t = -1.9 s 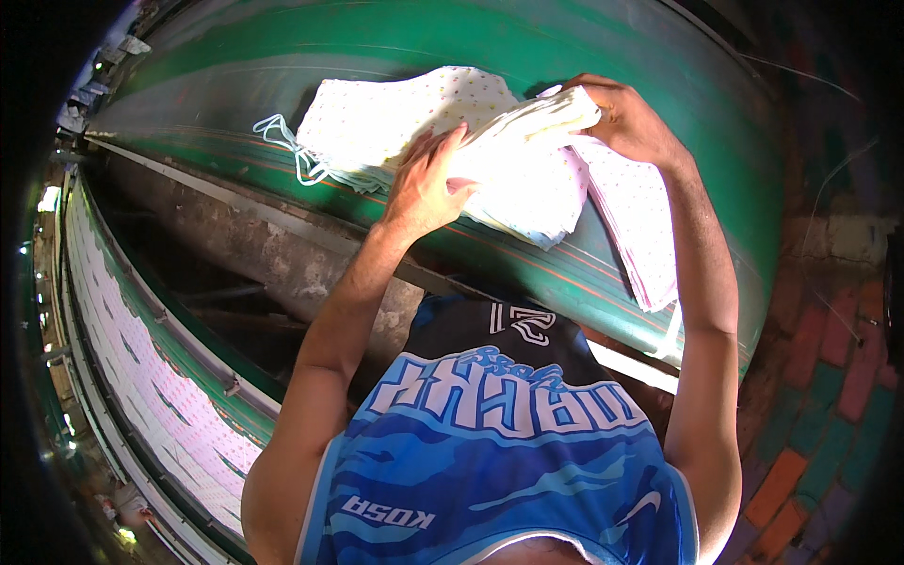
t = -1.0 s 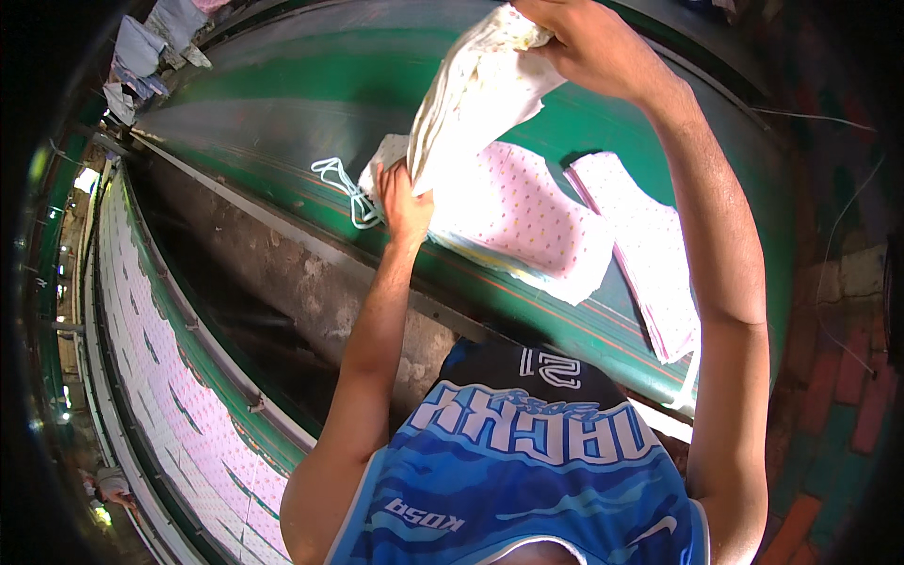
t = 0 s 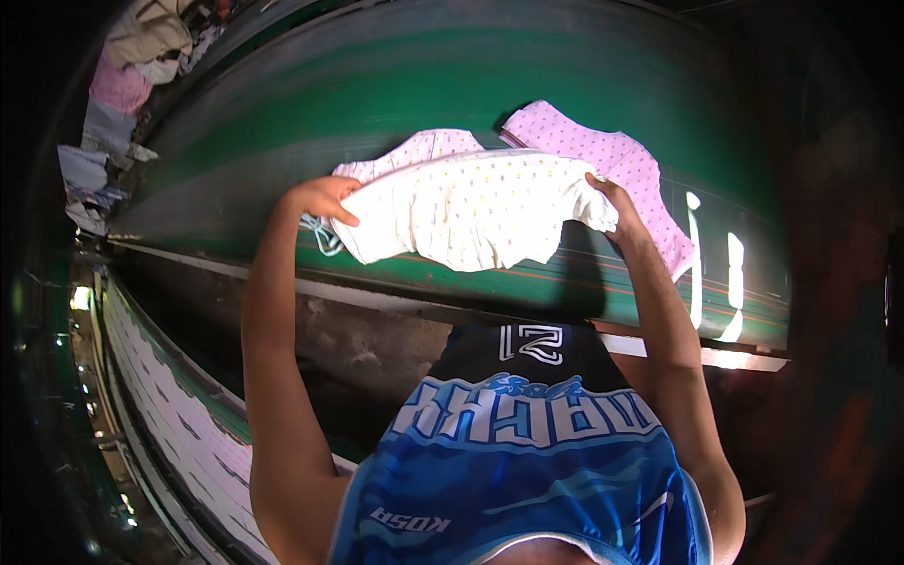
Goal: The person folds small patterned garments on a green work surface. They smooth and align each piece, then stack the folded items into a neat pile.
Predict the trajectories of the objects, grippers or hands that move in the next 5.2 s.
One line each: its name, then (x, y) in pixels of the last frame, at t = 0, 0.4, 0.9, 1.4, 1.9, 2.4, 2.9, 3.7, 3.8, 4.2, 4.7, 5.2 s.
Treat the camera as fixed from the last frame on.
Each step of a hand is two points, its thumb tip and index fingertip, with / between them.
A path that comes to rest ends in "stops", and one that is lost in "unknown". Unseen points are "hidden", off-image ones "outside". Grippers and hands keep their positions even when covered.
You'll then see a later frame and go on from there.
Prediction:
stack of white floral fabric pieces: (473, 208) (455, 193) (465, 216) (479, 199) (483, 203) (486, 198) (496, 194) (494, 187) (492, 186) (484, 189) (488, 187) (492, 188)
left hand: (355, 225)/(366, 203) (296, 142)/(307, 129) (410, 103)/(409, 87) (518, 262)/(534, 245) (512, 250)/(517, 233) (506, 235)/(519, 233) (502, 227)/(515, 228) (513, 236)/(523, 229) (518, 236)/(526, 229) (513, 240)/(521, 238) (507, 248)/(522, 244) (506, 253)/(520, 249)
right hand: (585, 175)/(570, 178) (600, 221)/(590, 198) (546, 308)/(542, 280) (559, 311)/(566, 270) (546, 293)/(558, 288) (538, 289)/(557, 289) (537, 280)/(554, 268) (541, 278)/(562, 280) (543, 277)/(562, 275) (541, 276)/(550, 266) (537, 286)/(551, 282) (531, 292)/(548, 284)

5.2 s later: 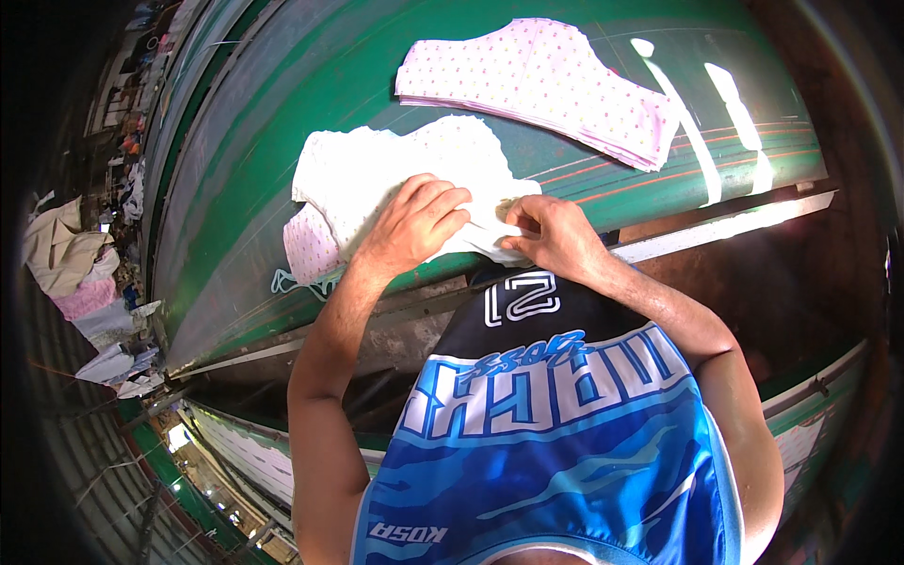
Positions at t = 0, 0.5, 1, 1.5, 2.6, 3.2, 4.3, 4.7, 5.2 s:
stack of white floral fabric pieces: (403, 172) (403, 173) (406, 184) stops
left hand: (455, 224)/(465, 213) (457, 233)/(479, 218) (430, 224)/(441, 208) (429, 227)/(434, 211) (440, 218)/(454, 202) (446, 202)/(454, 184) (443, 210)/(450, 193) (440, 203)/(444, 188) (437, 194)/(445, 183)
right hand: (506, 246)/(520, 227) (501, 255)/(505, 237) (488, 270)/(487, 247) (495, 277)/(494, 254) (514, 269)/(522, 258) (520, 229)/(524, 202) (520, 232)/(523, 215) (517, 216)/(516, 196) (518, 210)/(519, 194)

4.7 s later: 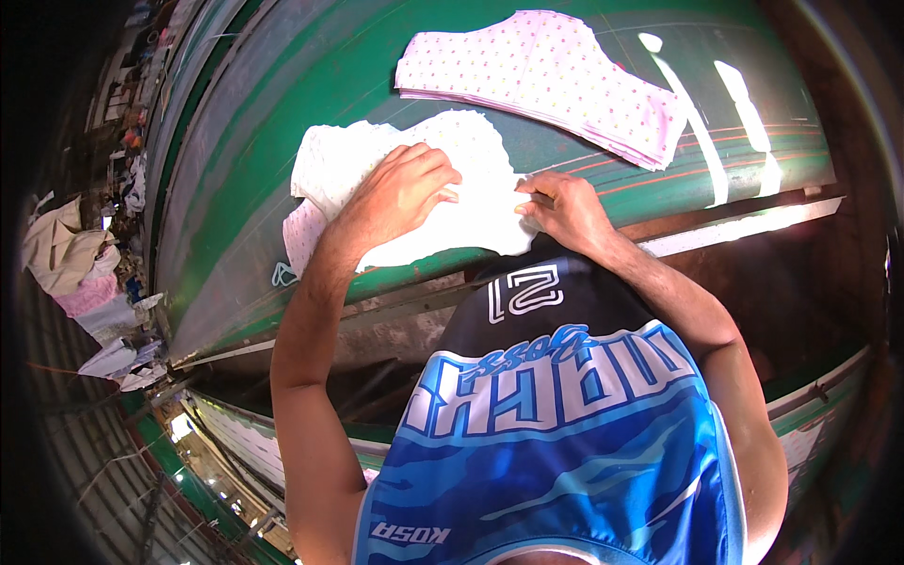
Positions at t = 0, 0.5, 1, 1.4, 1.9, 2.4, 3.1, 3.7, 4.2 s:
stack of white floral fabric pieces: (410, 181) (405, 180) (404, 180) (405, 178) (398, 175) (390, 183) (412, 176) stops
left hand: (444, 197)/(449, 182) (442, 188)/(450, 176) (446, 191)/(455, 182) (450, 186)/(454, 173) (447, 200)/(462, 175) (480, 226)/(485, 190) (477, 237)/(493, 208) (465, 237)/(472, 226) (463, 238)/(492, 213)
right hand: (522, 210)/(522, 189) (524, 204)/(525, 187) (527, 217)/(530, 196) (533, 209)/(544, 195) (526, 220)/(517, 181) (540, 237)/(536, 207) (514, 256)/(521, 218) (515, 275)/(519, 242) (499, 230)/(511, 226)

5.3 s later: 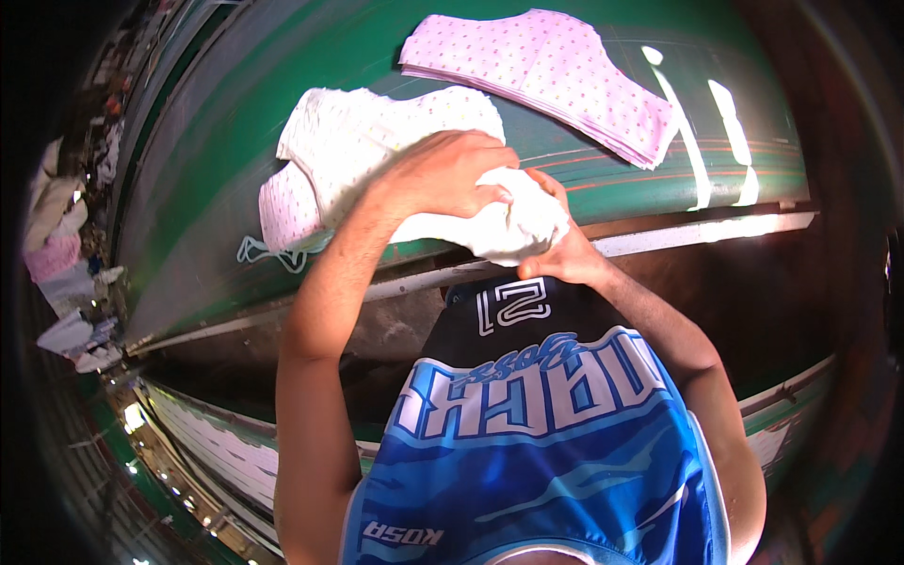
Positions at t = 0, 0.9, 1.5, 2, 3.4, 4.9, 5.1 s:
stack of white floral fabric pieces: (403, 158) (283, 136) (224, 124) (376, 160) (420, 134) (465, 107) (525, 163)
left hand: (492, 198)/(504, 170) (252, 129)/(207, 122) unknown
right hand: (510, 262)/(525, 176) (373, 4)/outside (416, 129)/(405, 49) (561, 152)/(534, 124) (559, 81)/(553, 90) (745, 148)/(732, 125) (749, 206)/(739, 193)

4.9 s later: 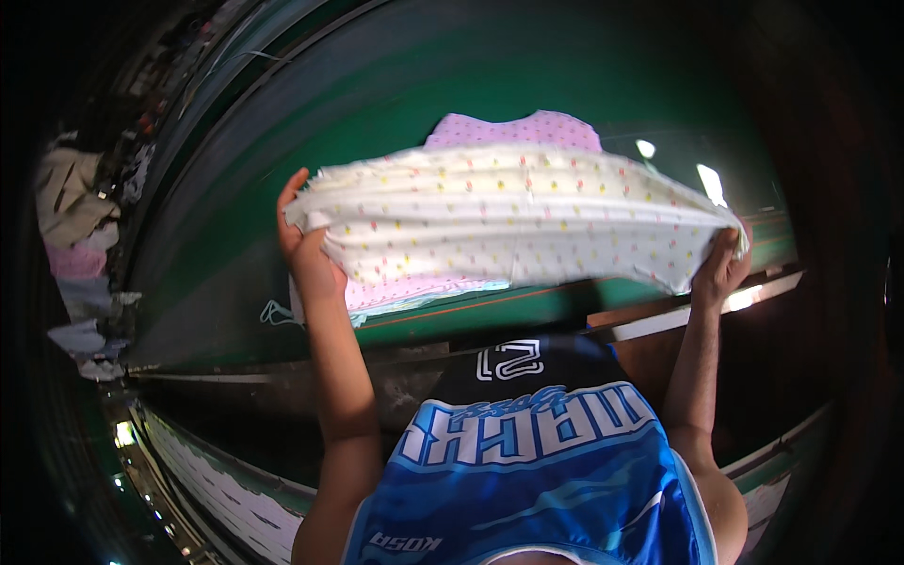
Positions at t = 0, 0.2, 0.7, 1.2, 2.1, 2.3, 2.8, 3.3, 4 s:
stack of white floral fabric pieces: (516, 215) (556, 260) (592, 211) (595, 217) (589, 202) (589, 205) (593, 203) (597, 203) (589, 208)
left hand: (329, 219)/(303, 169) (395, 206)/(383, 148) (508, 125)/(477, 118) (507, 136)/(472, 118) (500, 152)/(498, 148) (502, 153)/(512, 135) (509, 127)/(497, 113) (511, 119)/(493, 112) (510, 121)/(486, 116)
right hand: (729, 230)/(719, 210) (739, 277)/(730, 267) (699, 241)/(684, 263) (703, 256)/(696, 264) (603, 212)/(597, 188) (587, 203)/(591, 163) (573, 244)/(576, 239) (574, 261)/(575, 253) (635, 235)/(660, 203)

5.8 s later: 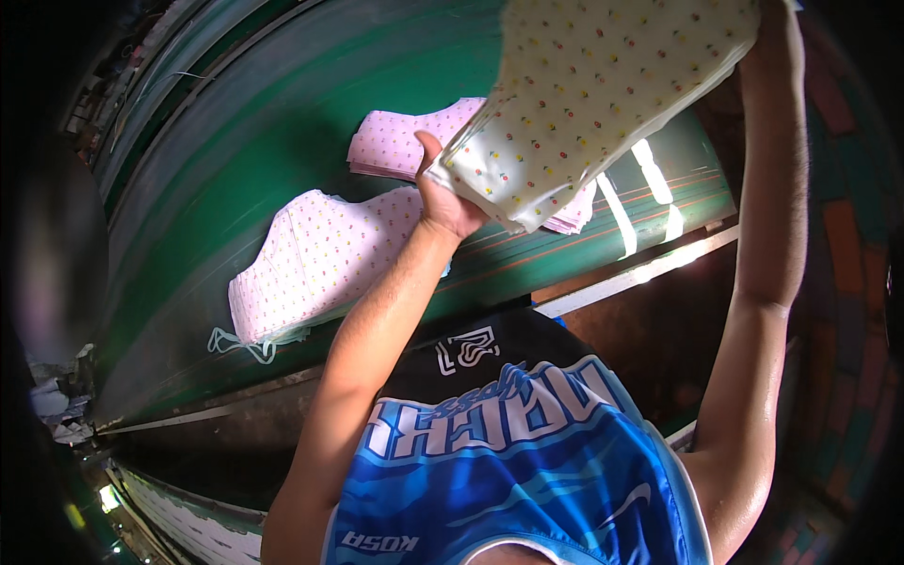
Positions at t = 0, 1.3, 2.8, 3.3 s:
stack of white floral fabric pieces: (600, 85) (476, 150) (462, 157) (462, 157)
left hand: (408, 129)/(494, 114) (367, 126)/(343, 117) (424, 237)/(413, 218) (410, 291)/(380, 263)

